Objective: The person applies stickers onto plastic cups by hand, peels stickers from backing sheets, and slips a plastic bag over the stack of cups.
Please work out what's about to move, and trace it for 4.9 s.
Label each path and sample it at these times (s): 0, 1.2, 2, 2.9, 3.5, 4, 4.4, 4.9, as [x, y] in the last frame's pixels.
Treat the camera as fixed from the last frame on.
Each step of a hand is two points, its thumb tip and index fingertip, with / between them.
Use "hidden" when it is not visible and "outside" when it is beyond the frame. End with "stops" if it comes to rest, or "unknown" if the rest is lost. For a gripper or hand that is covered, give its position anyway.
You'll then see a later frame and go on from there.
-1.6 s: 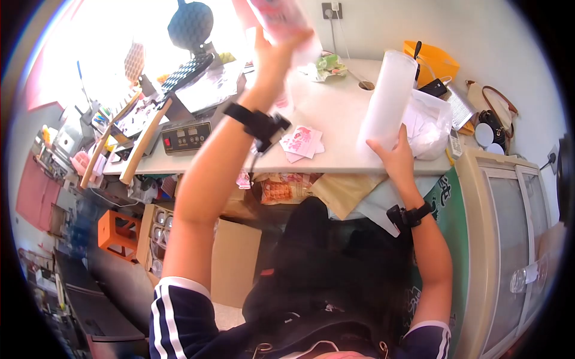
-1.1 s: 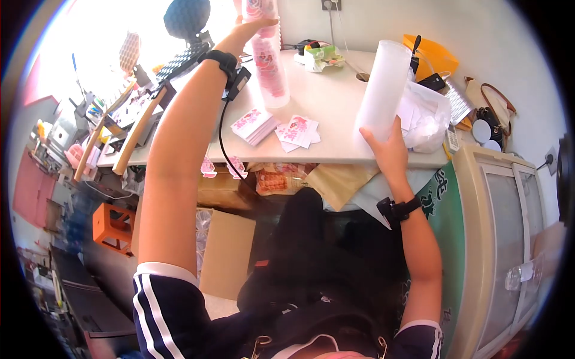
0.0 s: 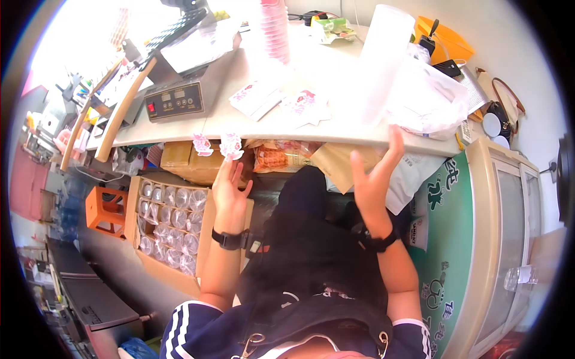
frosted plastic cup: [386, 45] [386, 45] [386, 45] [387, 51] [394, 47] [391, 49] [389, 52] outside
pink logo sticker: [232, 146] [321, 186] [395, 109] [383, 76] [387, 77] [385, 78] [387, 79] outside
left hand: [229, 158]/[233, 155] [315, 204]/[314, 202] [368, 136]/[369, 124] [386, 103]/[368, 58] [382, 91]/[370, 58] [369, 53]/[374, 45] [400, 93]/[369, 39] outside
right hand: [356, 153]/[393, 126] [330, 199]/[351, 161] [398, 95]/[404, 92] [413, 48]/[463, 33] [378, 51]/[435, 12] [405, 56]/[404, 41] [413, 73]/[395, 60] [350, 112]/[365, 83]

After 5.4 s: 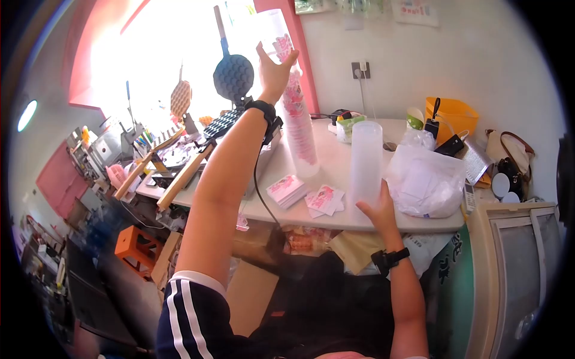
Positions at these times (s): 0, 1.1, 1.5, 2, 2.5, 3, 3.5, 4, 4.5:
frosted plastic cup: [276, 38] [281, 91] [281, 91] hidden hidden hidden hidden hidden hidden
frosted plastic cup: [367, 154] [367, 154] [367, 154] [367, 154] [368, 155] [366, 159] [374, 158] [373, 160] [343, 105]
pink logo sticker: [283, 48] [289, 93] [289, 93] hidden hidden hidden hidden hidden hidden
pink logo sticker: [242, 223] [239, 220] [244, 227] [372, 234] [364, 183] [365, 177] [373, 181] [375, 176] [345, 108]
left hand: [299, 53]/[258, 42] [236, 227]/[240, 227] [244, 241]/[248, 239] [353, 249]/[358, 231] [375, 202]/[354, 163] [369, 205]/[356, 164] [375, 209]/[362, 167] [378, 207]/[363, 168] [364, 143]/[339, 112]
right hand: [356, 203]/[371, 178] [364, 197]/[383, 175] [360, 201]/[392, 174] [376, 229]/[377, 225] [369, 179]/[370, 153] [354, 167]/[385, 129] [355, 175]/[381, 144] [357, 182]/[385, 148] [353, 200]/[377, 166]

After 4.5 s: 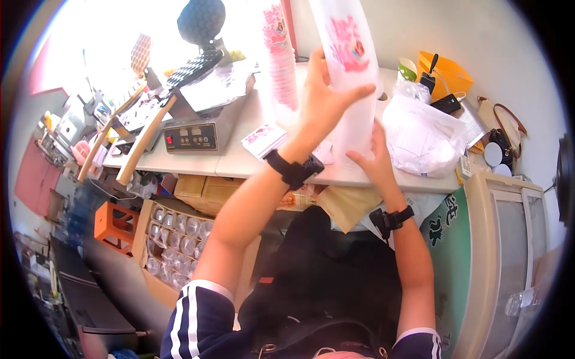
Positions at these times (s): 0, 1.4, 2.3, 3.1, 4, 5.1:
fanned bunch of sticker sheets: [323, 153] [302, 167] [343, 255] [339, 256] [338, 256] [315, 238]
pink logo sticker: hidden hidden [349, 250] [353, 265] [353, 265] [419, 211]
white backing sheet: hidden hidden hidden [349, 275] [349, 279] [337, 259]
left hand: [371, 88]/[339, 49] [292, 83]/[256, 48] [347, 251]/[353, 236] [354, 260]/[349, 231] [352, 256]/[346, 233] [327, 243]/[330, 234]
right hand: [348, 153]/[374, 115] [304, 179]/[299, 162] [349, 277]/[356, 259] [363, 257]/[366, 245] [366, 259]/[367, 249] [431, 207]/[437, 206]

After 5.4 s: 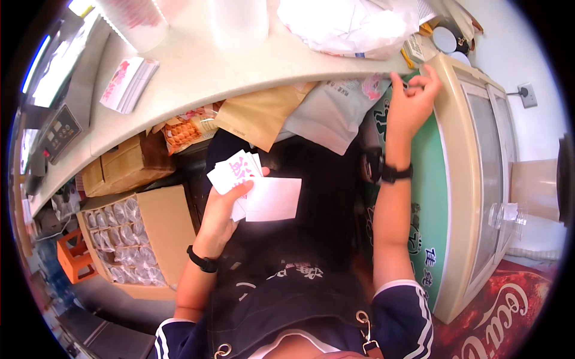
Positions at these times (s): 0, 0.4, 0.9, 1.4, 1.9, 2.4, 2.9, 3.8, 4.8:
fanned bunch of sticker sheets: [236, 177] [243, 163] [243, 174] [249, 179] [241, 178] [244, 178] [247, 166] [244, 159] [239, 182]
pink logo sticker: hidden [246, 162] [255, 179] [266, 189] [268, 192] [271, 192] [278, 189] [342, 83] [342, 83]
pink logo sticker: hidden hidden hidden hidden hidden hidden hidden [258, 161] [269, 185]
white backing sheet: [273, 198] [338, 66] hidden hidden hidden hidden hidden hidden hidden
white backing sheet: hidden hidden hidden [269, 210] [271, 213] [274, 213] [278, 206] [308, 100] hidden
left hand: [250, 182]/[252, 163] [238, 155]/[250, 135] [255, 174]/[243, 141] [266, 180]/[249, 145] [268, 181]/[236, 146] [272, 181]/[237, 145] [265, 175]/[263, 152] [249, 157]/[250, 132] [261, 183]/[226, 153]
right hand: [383, 77]/[413, 66] [347, 79]/[344, 65] [279, 151]/[277, 143] [276, 173]/[272, 159] [283, 169]/[281, 162] [286, 172]/[288, 167] [295, 184]/[297, 181] [336, 105]/[333, 98] [279, 167]/[281, 158]

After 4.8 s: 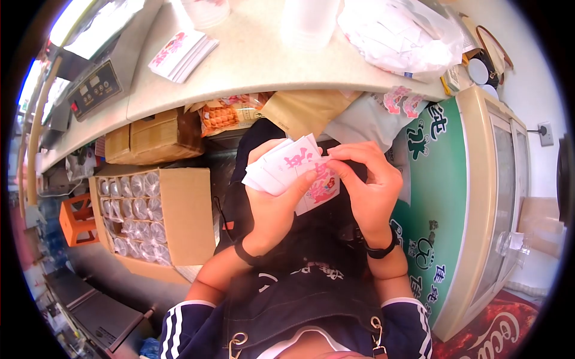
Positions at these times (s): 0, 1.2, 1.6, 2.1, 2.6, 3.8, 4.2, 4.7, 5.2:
fanned bunch of sticker sheets: [292, 169] [297, 160] [253, 145] [272, 143] [279, 152] [289, 168] [289, 167] [289, 155] [224, 142]
pink logo sticker: [318, 178] [312, 185] [351, 148] [363, 95] stops
pink logo sticker: hidden hidden hidden hidden [297, 166] [314, 173] [314, 173] [311, 171] [326, 146]
white backing sheet: hidden [308, 204] [286, 166] [310, 175] hidden hidden hidden hidden hidden
white backing sheet: hidden hidden hidden hidden hidden hidden hidden [306, 192] [261, 158]
left hand: [313, 174]/[283, 139] [301, 161]/[306, 143] [269, 151]/[269, 136] [288, 150]/[285, 128] [282, 148]/[279, 127] [312, 173]/[283, 141] [313, 172]/[284, 141] [301, 159]/[293, 132] [240, 145]/[237, 130]
right hand: [332, 162]/[337, 153] [319, 177]/[319, 171] [380, 138]/[385, 141] [343, 138]/[358, 111] [382, 86]/[386, 72] [330, 157]/[336, 150] [328, 157]/[334, 150] [323, 168]/[320, 164] [343, 127]/[354, 125]

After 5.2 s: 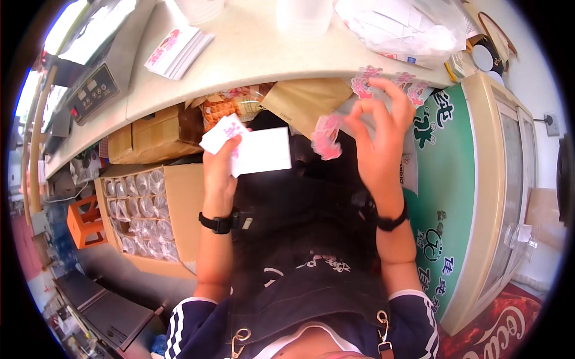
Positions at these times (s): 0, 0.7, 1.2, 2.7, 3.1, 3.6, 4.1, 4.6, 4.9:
fanned bunch of sticker sheets: [226, 136] [267, 124] [272, 138] [274, 154] [273, 143] [207, 143] [230, 130] [269, 147] [266, 154]
pink logo sticker: [328, 136] [326, 82] stops
pink logo sticker: hidden hidden [282, 141] [306, 159] [300, 161] [292, 116] [281, 84] stops
white backing sheet: [263, 151] [308, 167] hidden hidden hidden hidden hidden hidden hidden
white backing sheet: hidden hidden hidden hidden [295, 186] [244, 154] [279, 145] hidden hidden
left hand: [241, 138]/[238, 124] [276, 123]/[279, 106] [262, 127]/[270, 108] [300, 153]/[269, 126] [287, 146]/[288, 130] [220, 141]/[219, 129] [246, 131]/[247, 112] [271, 139]/[265, 122] [282, 149]/[259, 126]
right hand: [345, 116]/[356, 114] [384, 67]/[385, 49] [406, 38]/[415, 27] [318, 141]/[322, 135] [304, 160]/[298, 155] [306, 95]/[316, 90] [305, 134]/[296, 113] [324, 115]/[322, 101] [305, 139]/[306, 126]

